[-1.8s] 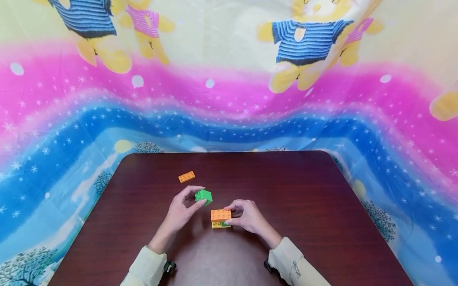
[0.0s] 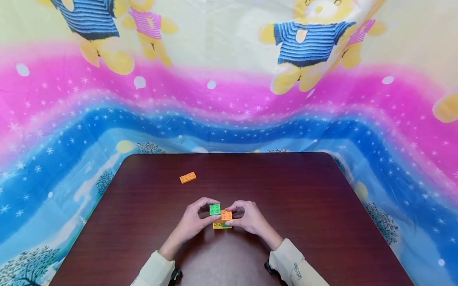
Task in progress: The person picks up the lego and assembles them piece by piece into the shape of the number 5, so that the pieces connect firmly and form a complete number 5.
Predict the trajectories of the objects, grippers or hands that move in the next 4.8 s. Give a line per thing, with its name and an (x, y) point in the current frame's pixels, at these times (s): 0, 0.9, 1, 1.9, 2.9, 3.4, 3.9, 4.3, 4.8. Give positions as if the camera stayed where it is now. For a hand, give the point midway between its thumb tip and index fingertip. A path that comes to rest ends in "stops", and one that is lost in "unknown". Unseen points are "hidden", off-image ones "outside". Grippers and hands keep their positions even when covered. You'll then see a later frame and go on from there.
left hand: (223, 211) (222, 212) (222, 212) (222, 213) (222, 213) (223, 212) (221, 214) (205, 191) (186, 172)

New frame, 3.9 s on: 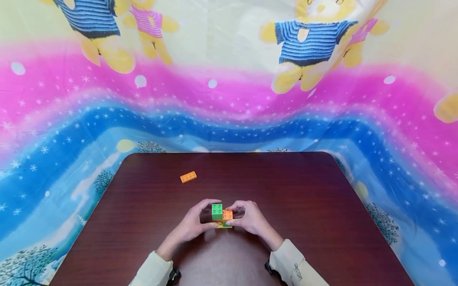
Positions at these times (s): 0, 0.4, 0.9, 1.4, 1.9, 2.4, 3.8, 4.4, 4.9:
flat orange lego plate: (188, 176) (188, 176) (188, 176) (189, 176) (190, 176) (190, 176) (193, 172) (200, 174) (203, 177)
left hand: (221, 214) (205, 191) (187, 171) (188, 174) (189, 178) (189, 178) (191, 174) (198, 176) (201, 179)

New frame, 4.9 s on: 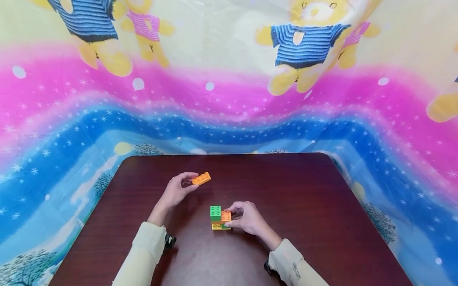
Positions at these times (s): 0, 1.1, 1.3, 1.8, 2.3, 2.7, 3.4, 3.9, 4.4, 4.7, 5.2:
flat orange lego plate: (201, 179) (206, 187) (207, 190) (213, 198) (216, 204) (217, 206) (220, 207) stops
left hand: (199, 181) (203, 190) (205, 193) (210, 201) (214, 206) (215, 207) (217, 209) stops

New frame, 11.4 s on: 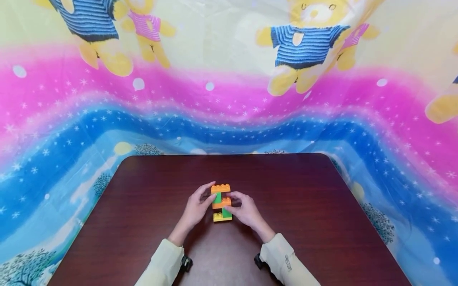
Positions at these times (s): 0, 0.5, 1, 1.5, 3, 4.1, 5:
green square lego brick: (218, 198) (218, 191) (219, 185) stops
flat orange lego plate: (220, 188) (221, 183) stops
yellow, green and orange lego assembly: (223, 210) (224, 205) (225, 201) stops
right hand: (227, 202) (228, 196) (229, 192) (230, 191) (230, 197) stops

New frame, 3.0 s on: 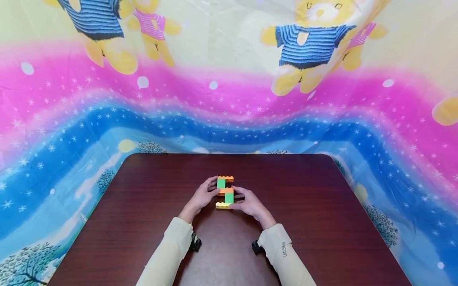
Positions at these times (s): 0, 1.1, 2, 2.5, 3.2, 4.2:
left hand: (221, 183) (220, 185) (220, 185) (221, 185) (212, 181) (154, 158)
right hand: (232, 196) (233, 196) (233, 196) (233, 196) (238, 195) (293, 175)

